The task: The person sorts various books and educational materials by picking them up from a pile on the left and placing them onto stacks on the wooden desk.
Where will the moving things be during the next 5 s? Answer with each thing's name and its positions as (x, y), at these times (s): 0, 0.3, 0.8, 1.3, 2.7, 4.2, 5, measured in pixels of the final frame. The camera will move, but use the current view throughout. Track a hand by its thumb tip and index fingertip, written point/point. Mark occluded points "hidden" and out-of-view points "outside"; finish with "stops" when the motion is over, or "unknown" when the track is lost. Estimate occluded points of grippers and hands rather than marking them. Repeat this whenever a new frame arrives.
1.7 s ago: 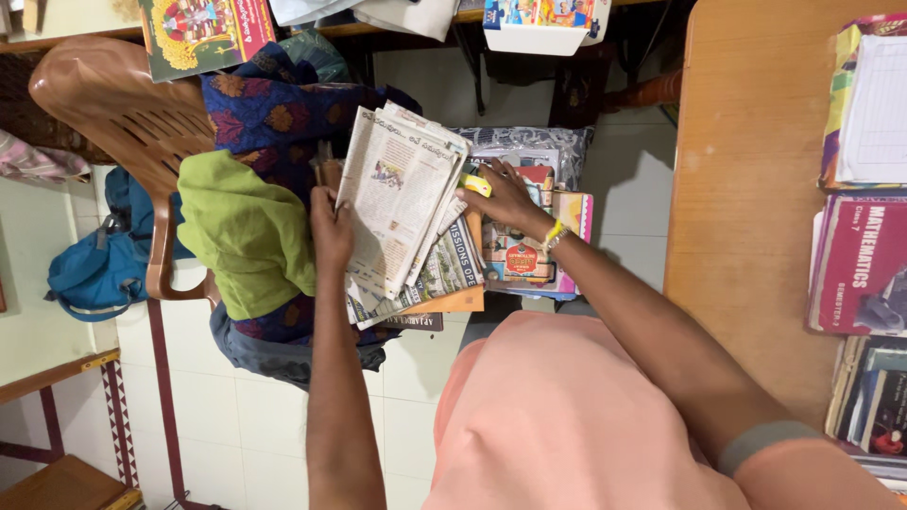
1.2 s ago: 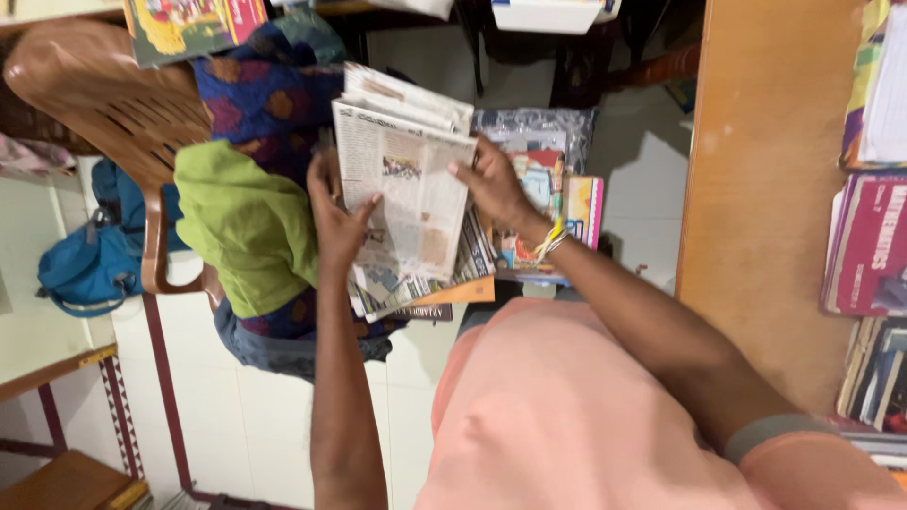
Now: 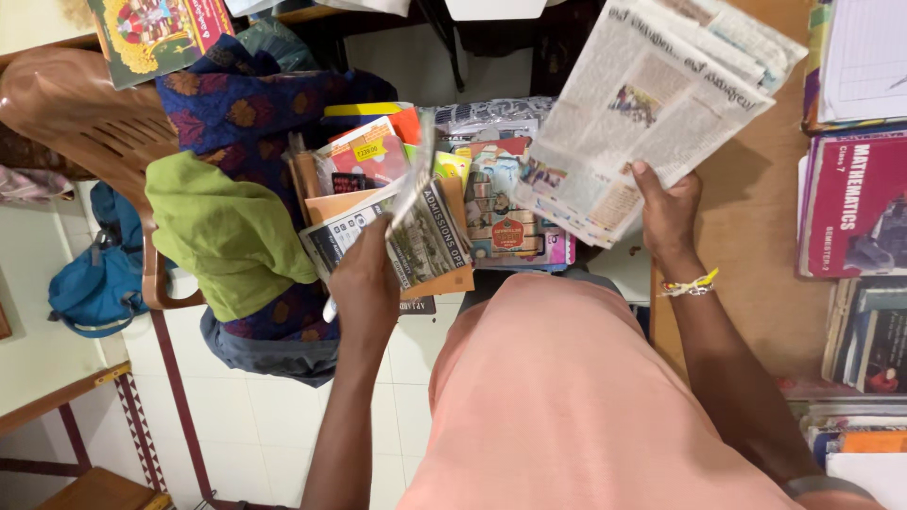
bundle of folded newspapers: (652, 113) (526, 176) (534, 181) (798, 118) (851, 63) (847, 77) (847, 77)
newspaper with admissions advert: (404, 241) (404, 241) (404, 241) (404, 241) (390, 238) (587, 161) outside
left hand: (379, 247)/(382, 220) (468, 206)/(465, 191) (529, 180)/(526, 163) (580, 176)/(574, 158) (403, 242)/(373, 193) (540, 174)/(534, 134) (416, 206)/(411, 194)
right hand: (634, 166)/(638, 151) (585, 178)/(580, 156) (621, 192)/(596, 178) (835, 176)/(869, 152) (819, 91)/(841, 50) (610, 205)/(616, 170) outside

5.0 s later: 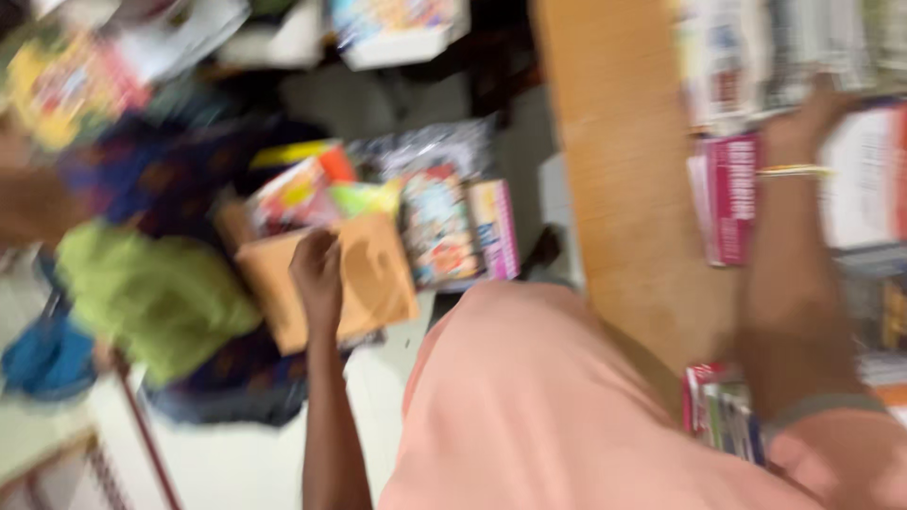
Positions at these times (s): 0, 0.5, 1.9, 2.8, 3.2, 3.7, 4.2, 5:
newspaper with admissions advert: (808, 42) (752, 72) stops
orange paper-covered book: (340, 280) (294, 283) (441, 200) (562, 176) (754, 138) (819, 220) (788, 210) (769, 185)
left hand: (338, 245)/(331, 234) (328, 266)/(300, 228) (387, 198)/(376, 180) (478, 225)/(477, 203) (464, 216)/(465, 203) (466, 216)/(467, 207) (462, 220)/(462, 212) (321, 243)/(275, 216)

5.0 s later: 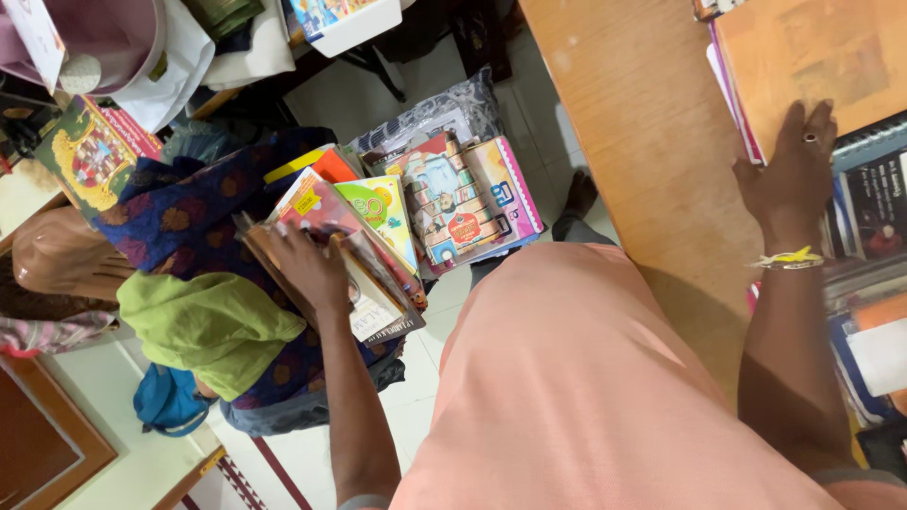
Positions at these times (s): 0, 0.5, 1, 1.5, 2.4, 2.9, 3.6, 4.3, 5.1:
orange paper-covered book: (819, 64) (845, 78) stops
black abacus with red beads: (320, 263) (326, 260) (575, 156) outside outside stops
white Kalam paperback: (371, 305) (371, 305) (371, 305) (353, 283) (358, 292) (338, 285) (711, 158) outside outside
left hand: (339, 240)/(291, 224) (328, 236)/(305, 237) (565, 139)/(551, 117) (398, 232)/(371, 219) (361, 256)/(319, 251) (334, 276)/(296, 253) (710, 103)/(712, 15) (580, 170)/(582, 152) (564, 178)/(565, 164)
right hand: (736, 163)/(803, 112) (751, 176)/(818, 123) (584, 201)/(589, 149) (595, 13)/outside (576, 165)/(578, 134) (592, 162)/(585, 140) (769, 179)/(813, 107) outside (852, 226)/(894, 180)

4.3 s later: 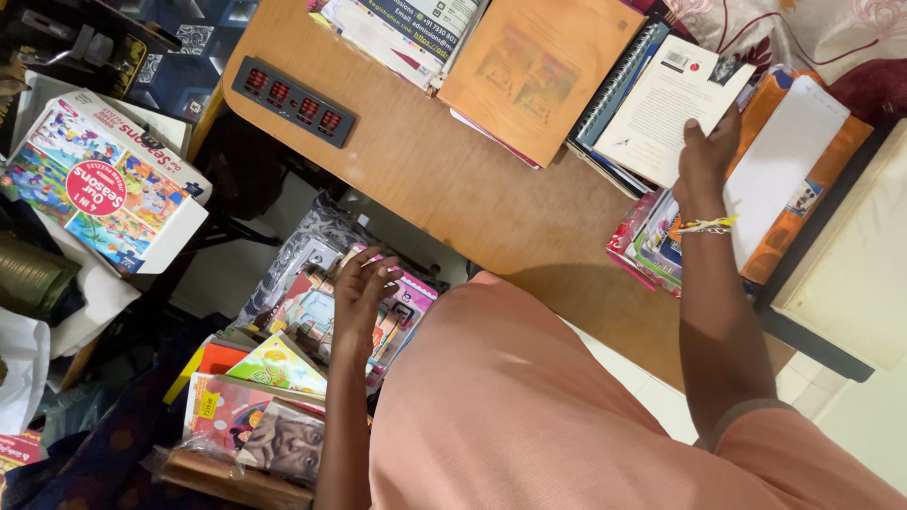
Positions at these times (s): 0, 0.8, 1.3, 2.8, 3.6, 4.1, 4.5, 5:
white Kalam paperback: (672, 111) (668, 95) (665, 92) hidden (653, 111) (653, 111) (653, 111) hidden
brown paperback with face on cover: (283, 442) (283, 442) (283, 442) (258, 501) (263, 488) (332, 403) (507, 281) (693, 107)
left hand: (384, 268)/(380, 250) (378, 281)/(375, 267) (378, 281)/(376, 267) (293, 426)/(243, 439) (287, 458)/(279, 438) (309, 408)/(337, 398) (456, 207)/(453, 160) (401, 267)/(398, 247)
right hand: (685, 124)/(714, 94) (598, 165)/(592, 122) (589, 161)/(587, 139) (441, 272)/(414, 253) (429, 268)/(415, 247) (424, 324)/(379, 280) (525, 220)/(518, 181) (697, 113)/(716, 90)

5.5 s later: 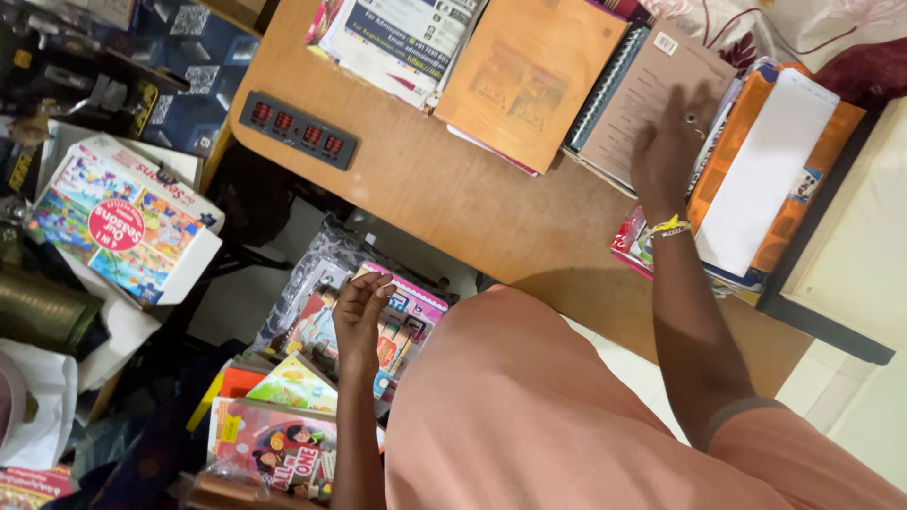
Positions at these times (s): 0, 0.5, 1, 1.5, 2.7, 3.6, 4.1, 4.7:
brown paperback with face on cover: (656, 111) (634, 112) stops
brown cover sheets in clear plastic: (241, 496) (241, 496) (241, 496) outside (256, 329) (379, 207) (464, 198) (771, 156)
left hand: (381, 290)/(379, 278) (339, 368)/(326, 363) (277, 428)/(244, 450) (268, 489)/outside (294, 345)/(279, 325) (371, 265)/(365, 223) (425, 237)/(426, 212) (435, 261)/(440, 237)
right hand: (660, 138)/(690, 90) (587, 164)/(615, 124) (486, 210)/(479, 178) (468, 225)/(452, 205) (340, 332)/(307, 313) (425, 231)/(420, 190) (512, 233)/(515, 200) (775, 200)/(802, 156)

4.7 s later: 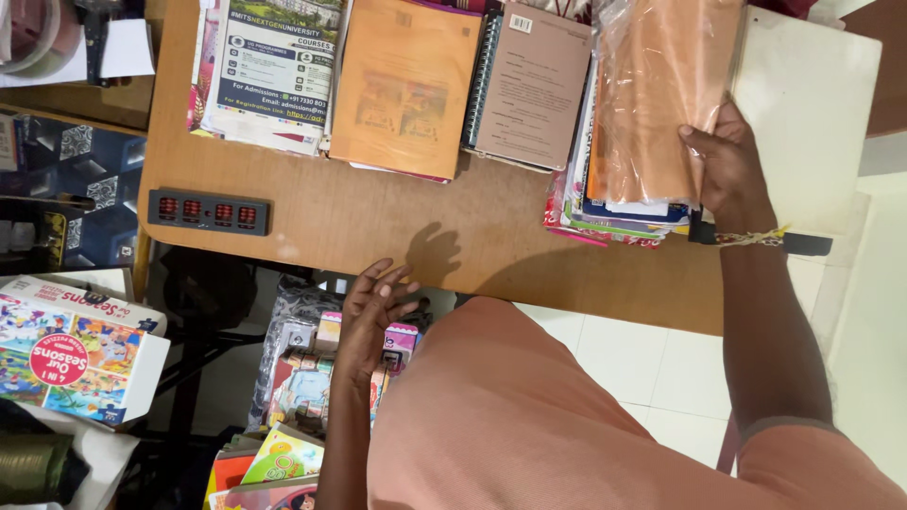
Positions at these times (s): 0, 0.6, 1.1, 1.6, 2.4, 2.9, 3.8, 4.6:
brown cover sheets in clear plastic: (663, 92) (647, 106) (659, 100) hidden hidden hidden hidden (511, 263)
pink All in One book bundle: (266, 499) (266, 499) (266, 499) (266, 499) (311, 494) (314, 494) (298, 501) (241, 439)
left hand: (386, 284)/(389, 260) (364, 302)/(366, 284) (353, 311)/(356, 297) (317, 405)/(304, 407) (309, 495)/outside (307, 502)/outside outside (226, 458)/(230, 449)
right hand: (682, 132)/(692, 84) (660, 135)/(693, 88) (609, 129)/(638, 80) (464, 207)/(453, 173) (414, 286)/(389, 273) (412, 283)/(386, 270) (414, 282)/(390, 268) (302, 409)/(298, 407)

